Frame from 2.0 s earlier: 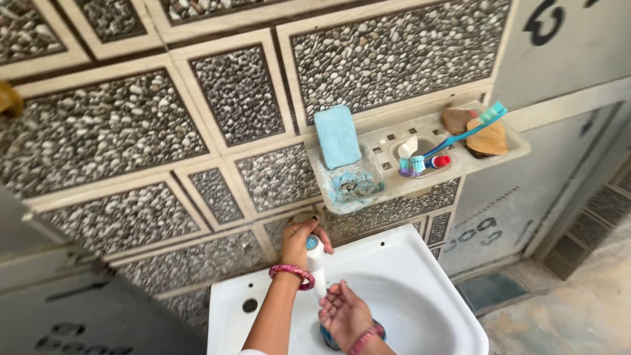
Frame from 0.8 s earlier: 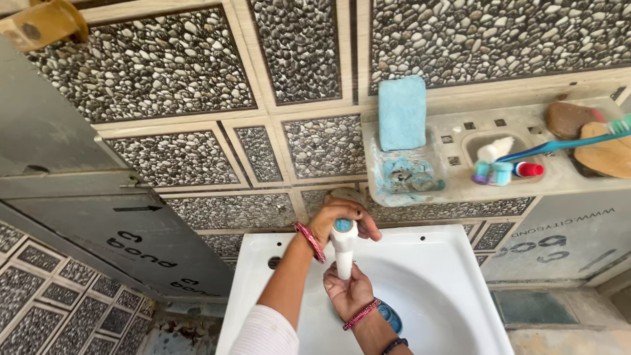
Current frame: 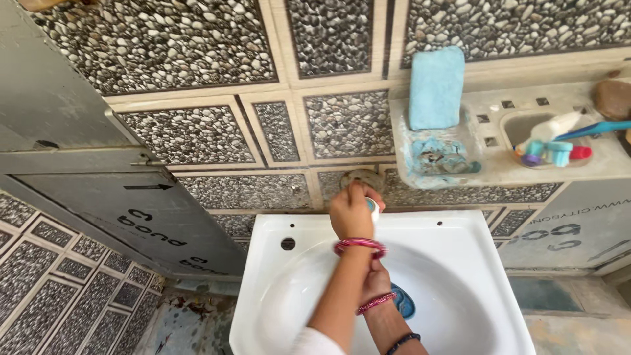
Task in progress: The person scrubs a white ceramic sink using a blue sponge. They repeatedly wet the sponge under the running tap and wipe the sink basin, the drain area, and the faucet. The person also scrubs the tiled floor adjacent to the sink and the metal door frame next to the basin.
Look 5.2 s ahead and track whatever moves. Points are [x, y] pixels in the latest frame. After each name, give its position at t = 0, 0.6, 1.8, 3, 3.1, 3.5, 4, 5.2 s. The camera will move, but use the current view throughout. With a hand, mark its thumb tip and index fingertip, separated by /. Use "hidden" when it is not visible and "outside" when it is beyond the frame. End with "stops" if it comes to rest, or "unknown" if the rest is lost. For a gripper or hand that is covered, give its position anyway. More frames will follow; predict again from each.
white tap knob with blue cap: [371, 207] [366, 210] [357, 213] stops
left hand: [362, 183]/[380, 199] [371, 177]/[381, 207] [373, 261]/[380, 268] [239, 223]/[248, 220] [237, 227]/[245, 223] [239, 232]/[247, 227] [232, 236]/[241, 231] [229, 240]/[238, 235]
right hand: [371, 256]/[360, 252] [374, 258]/[367, 258] [381, 266]/[374, 262] [391, 269]/[389, 267] [390, 268]/[389, 268] [393, 266]/[394, 262] [341, 239]/[330, 240] [387, 265]/[386, 264]

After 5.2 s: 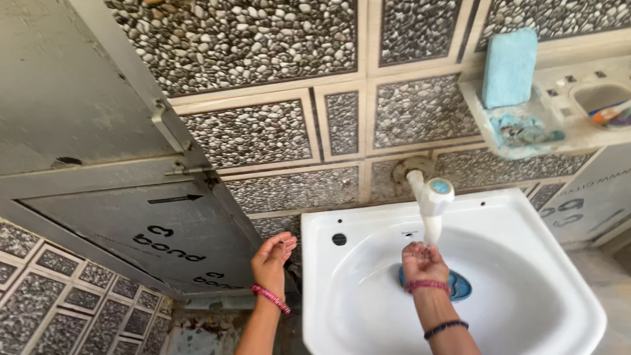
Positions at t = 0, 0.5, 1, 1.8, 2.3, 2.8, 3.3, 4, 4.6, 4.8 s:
left hand: [281, 241]/[288, 235] [275, 239]/[283, 233] [285, 238]/[294, 233] [277, 240]/[286, 234] [282, 249]/[290, 242] [279, 274]/[286, 266] [279, 261]/[290, 253] [292, 217]/[298, 216] [294, 257]/[303, 271] [273, 245]/[284, 250]
right hand: [432, 248]/[433, 247] [394, 229]/[386, 229] [441, 246]/[438, 241] [332, 229]/[323, 234] [440, 242]/[435, 238] [425, 236]/[421, 232] [432, 240]/[429, 236] [398, 239]/[386, 237] [451, 236]/[445, 227] [448, 234]/[442, 225]

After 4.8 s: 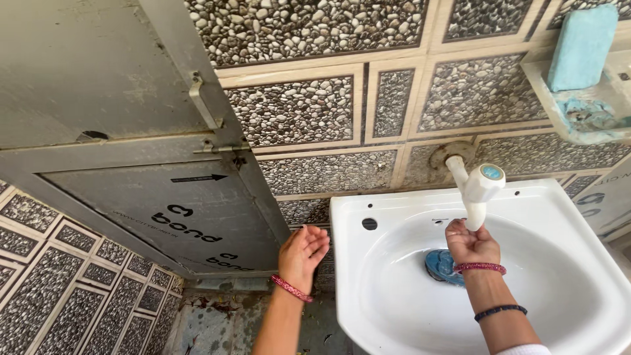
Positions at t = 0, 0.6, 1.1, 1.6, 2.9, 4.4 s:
left hand: [303, 229]/[315, 234] [342, 240]/[352, 242] [327, 229]/[328, 232] [327, 238]/[326, 241] [381, 275]/[385, 265] [316, 312]/[322, 307]
right hand: [477, 225]/[471, 216] [413, 213]/[406, 216] [437, 225]/[430, 227] [470, 233]/[463, 226] [425, 250]/[412, 260] [449, 210]/[442, 209]

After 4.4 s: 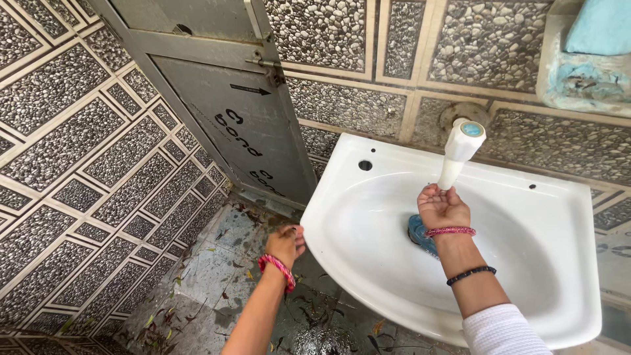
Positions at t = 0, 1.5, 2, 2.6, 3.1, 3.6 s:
left hand: [293, 230]/[301, 229] [383, 240]/[389, 231] [267, 242]/[272, 237] [321, 274]/[334, 270] [347, 271]/[355, 260] [368, 260]/[375, 247]
right hand: [454, 190]/[445, 185] [423, 231]/[410, 239] [445, 211]/[429, 215] [445, 199]/[430, 200] [429, 180]/[423, 178] [428, 185]/[419, 183]

